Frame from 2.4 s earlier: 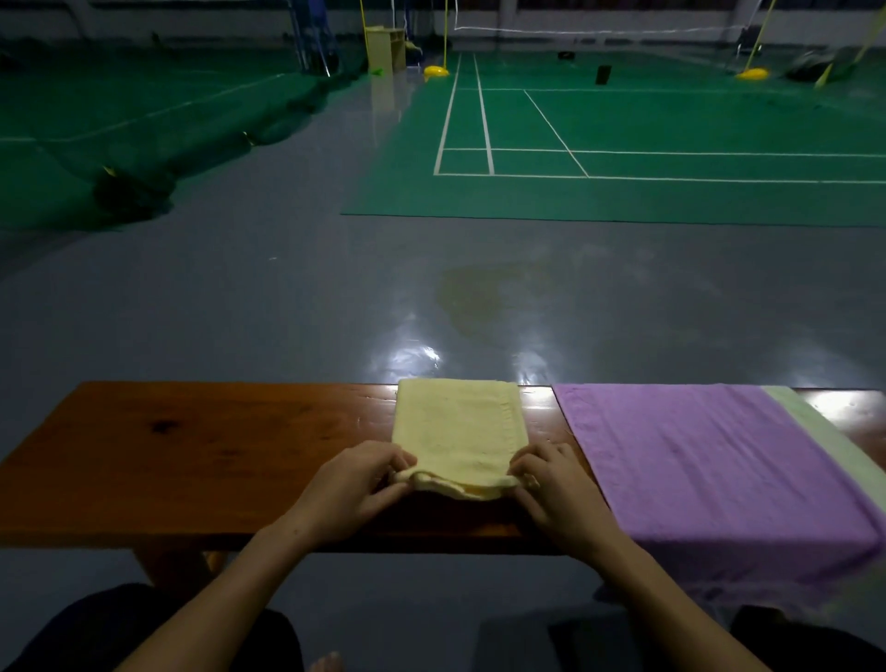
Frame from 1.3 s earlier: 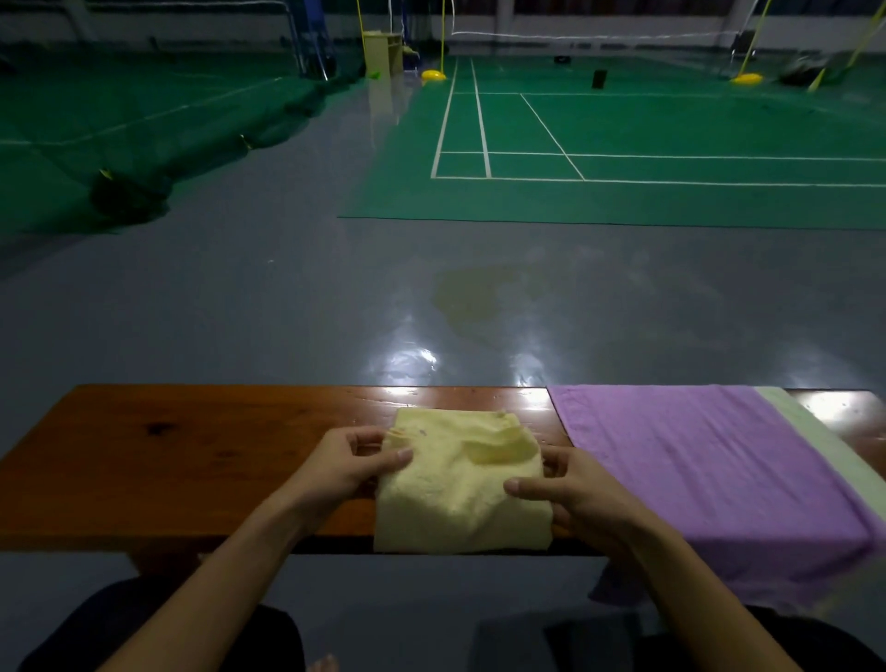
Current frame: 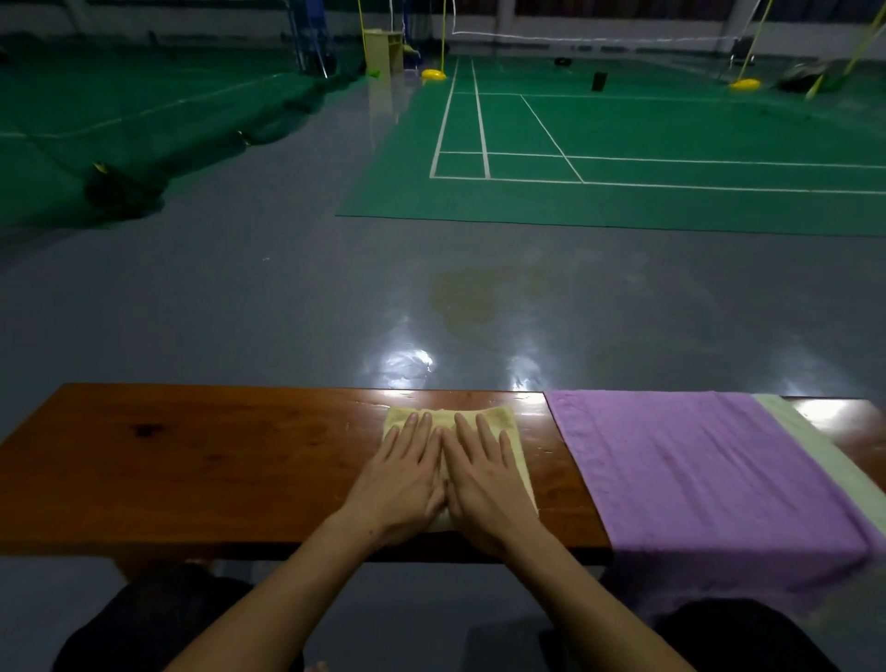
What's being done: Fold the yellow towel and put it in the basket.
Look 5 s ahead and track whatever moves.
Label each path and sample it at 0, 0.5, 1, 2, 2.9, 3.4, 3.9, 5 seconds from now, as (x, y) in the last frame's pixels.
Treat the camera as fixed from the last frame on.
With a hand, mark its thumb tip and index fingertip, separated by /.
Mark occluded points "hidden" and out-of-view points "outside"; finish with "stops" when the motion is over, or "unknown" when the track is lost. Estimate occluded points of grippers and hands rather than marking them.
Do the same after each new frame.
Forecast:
yellow towel: (448, 464) (448, 463) (448, 467) (445, 448) (439, 492) (427, 493) (432, 498) (422, 494)
left hand: (449, 471)/(442, 421) (436, 468)/(420, 413) (397, 513)/(415, 491) (382, 479)/(387, 459) (385, 447)/(367, 440) (418, 480)/(415, 440) (412, 466)/(392, 431) (412, 441)/(403, 423)
right hand: (450, 474)/(448, 426) (467, 468)/(478, 420) (489, 494)/(486, 471) (501, 486)/(497, 475) (500, 466)/(518, 477) (427, 491)/(439, 455) (464, 496)/(479, 491) (430, 480)/(451, 459)

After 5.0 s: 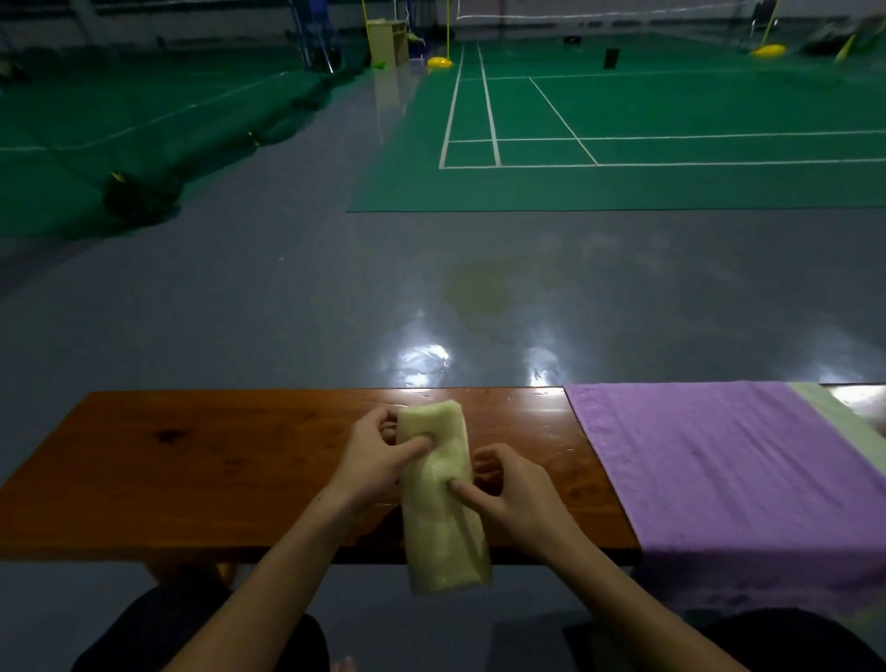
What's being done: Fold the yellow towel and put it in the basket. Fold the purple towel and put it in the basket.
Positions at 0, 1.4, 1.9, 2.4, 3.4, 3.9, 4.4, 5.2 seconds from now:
yellow towel: (440, 499) outside outside outside outside outside hidden hidden
left hand: (428, 442)/(419, 424) outside outside outside outside outside (163, 493)/(164, 504) (597, 447)/(587, 465)
right hand: (448, 482)/(470, 459) (105, 580)/(79, 539) outside outside outside outside (257, 490)/(272, 490) (694, 485)/(696, 476)

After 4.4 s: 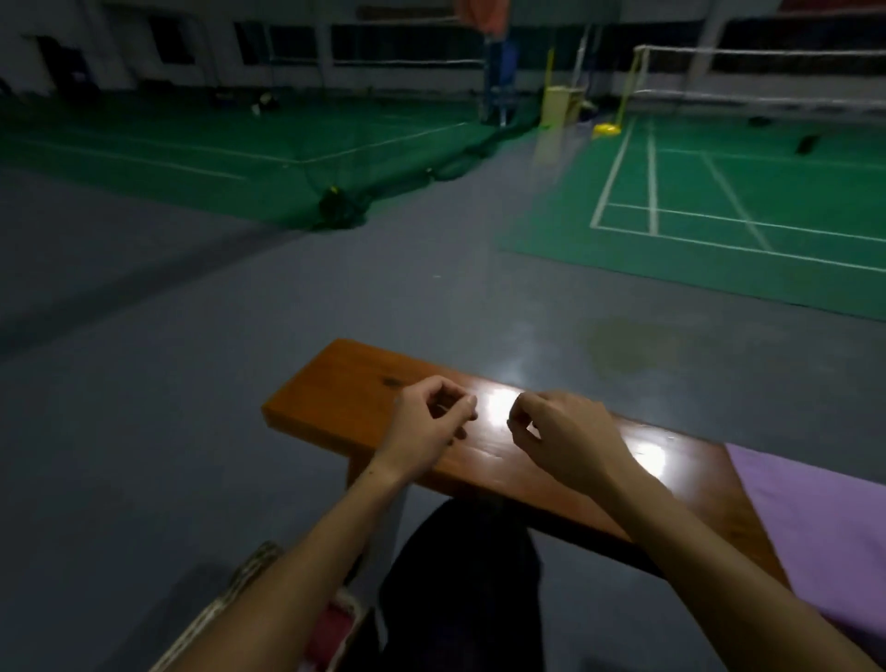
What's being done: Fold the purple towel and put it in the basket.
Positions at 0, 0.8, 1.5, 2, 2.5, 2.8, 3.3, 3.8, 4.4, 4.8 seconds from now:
purple towel: (820, 540) (820, 540) (863, 587) (708, 530) (666, 513) (625, 501) (622, 499) (617, 497) (615, 489) (635, 458)
left hand: (471, 397)/(467, 405) (767, 496)/(751, 509) (769, 474)/(758, 479) (614, 447)/(628, 449) (615, 452)/(617, 439) (549, 433)/(561, 422) (559, 435)/(557, 414) (531, 413)/(548, 399) (543, 371)/(550, 353) (548, 332)/(559, 311)
right hand: (517, 418)/(519, 424) (871, 565)/(873, 560) outside outside (786, 515)/(800, 489) (789, 522)/(816, 505) (733, 496)/(751, 515) (747, 473)/(753, 455) (762, 432)/(771, 405) (822, 378)/(839, 374)

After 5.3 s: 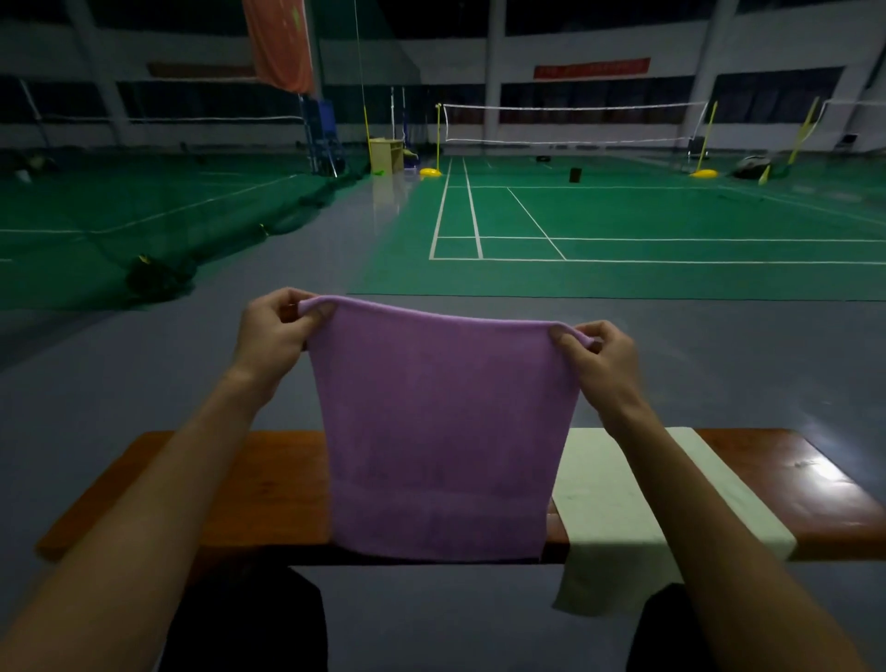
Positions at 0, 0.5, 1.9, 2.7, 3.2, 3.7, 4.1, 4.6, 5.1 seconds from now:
purple towel: (440, 434) (452, 470) (416, 494) (419, 500) (417, 494) (418, 487) (418, 490) (408, 484) (393, 481)
left hand: (331, 306)/(326, 310) (299, 317)/(298, 341) (397, 468)/(379, 439) (419, 449)/(420, 448) (479, 453)/(478, 447) (490, 465)/(486, 463) (465, 448)/(460, 451) (427, 423)/(423, 429) (412, 424)/(403, 434)
right hand: (555, 329)/(566, 334) (577, 344)/(584, 355) (431, 476)/(435, 454) (501, 481)/(517, 496) (492, 464)/(498, 461) (487, 468)/(498, 447) (489, 492)/(485, 490) (468, 481)/(465, 473) (426, 467)/(428, 463)

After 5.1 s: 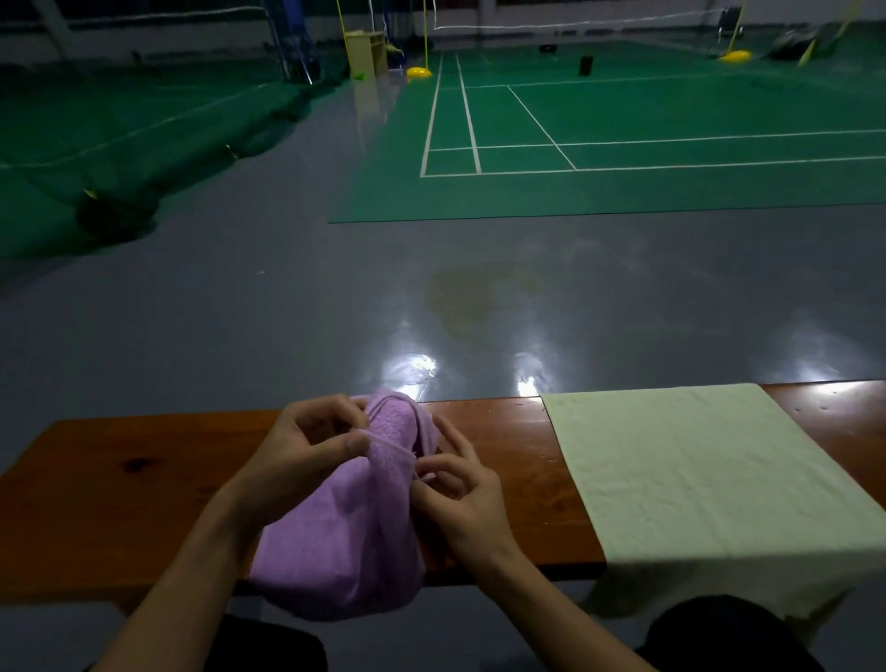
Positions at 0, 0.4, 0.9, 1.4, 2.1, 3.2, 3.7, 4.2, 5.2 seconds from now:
purple towel: (353, 515) (360, 507) (396, 505) (422, 487) (481, 516) (463, 499) (461, 508) (450, 481) (449, 479)
left hand: (374, 437)/(365, 444) (352, 432)/(343, 437) (381, 434)/(363, 429) (383, 378)/(372, 341) (360, 378)/(365, 379) (401, 367)/(392, 366) (421, 459)/(420, 458) (438, 511)/(430, 468) (408, 539)/(399, 496)
right hand: (405, 484)/(407, 477) (438, 450)/(437, 440) (478, 428)/(476, 420) (498, 399)/(501, 392) (553, 393)/(545, 402) (492, 358)/(508, 385) (490, 458)/(490, 447) (447, 512)/(458, 460) (494, 536)/(494, 501)

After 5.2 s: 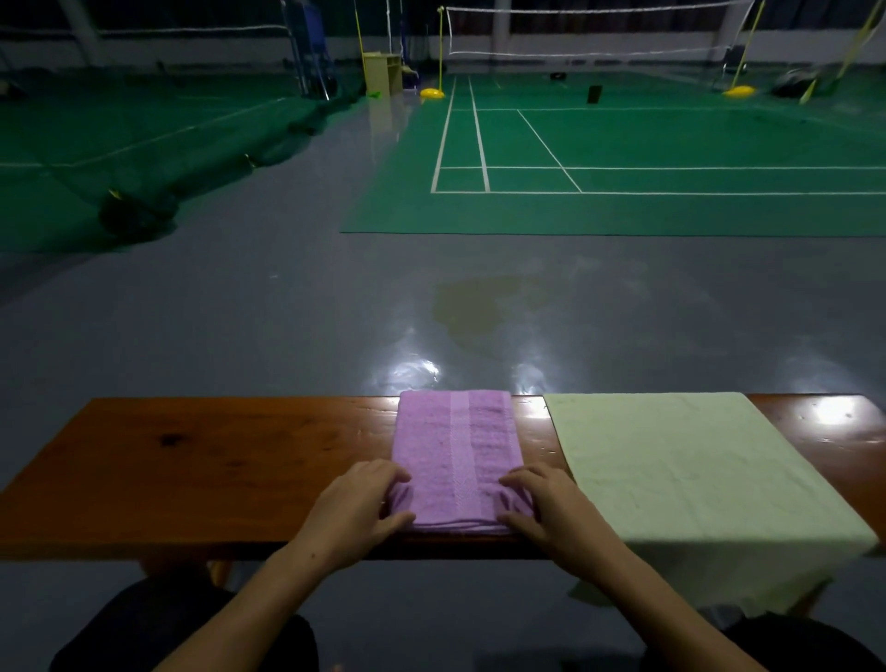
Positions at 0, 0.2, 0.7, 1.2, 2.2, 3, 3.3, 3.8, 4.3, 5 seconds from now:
purple towel: (458, 461) (457, 462) (457, 452) (454, 441) (452, 493) (450, 491) (449, 490) (441, 485) (454, 466) (451, 462)
left hand: (420, 511)/(413, 474) (416, 516)/(407, 481) (412, 493)/(403, 483) (399, 456)/(396, 463) (395, 442)/(403, 439) (394, 431)/(380, 443) (386, 426)/(372, 433) (430, 478)/(418, 431) (422, 453)/(413, 411) (406, 521)/(411, 481)
right hand: (498, 512)/(498, 483) (498, 512)/(500, 484) (497, 496)/(507, 488) (508, 470)/(511, 467) (498, 428)/(487, 445) (486, 423)/(490, 437) (502, 418)/(512, 431) (435, 475)/(452, 429) (474, 447)/(494, 409) (501, 511)/(493, 478)

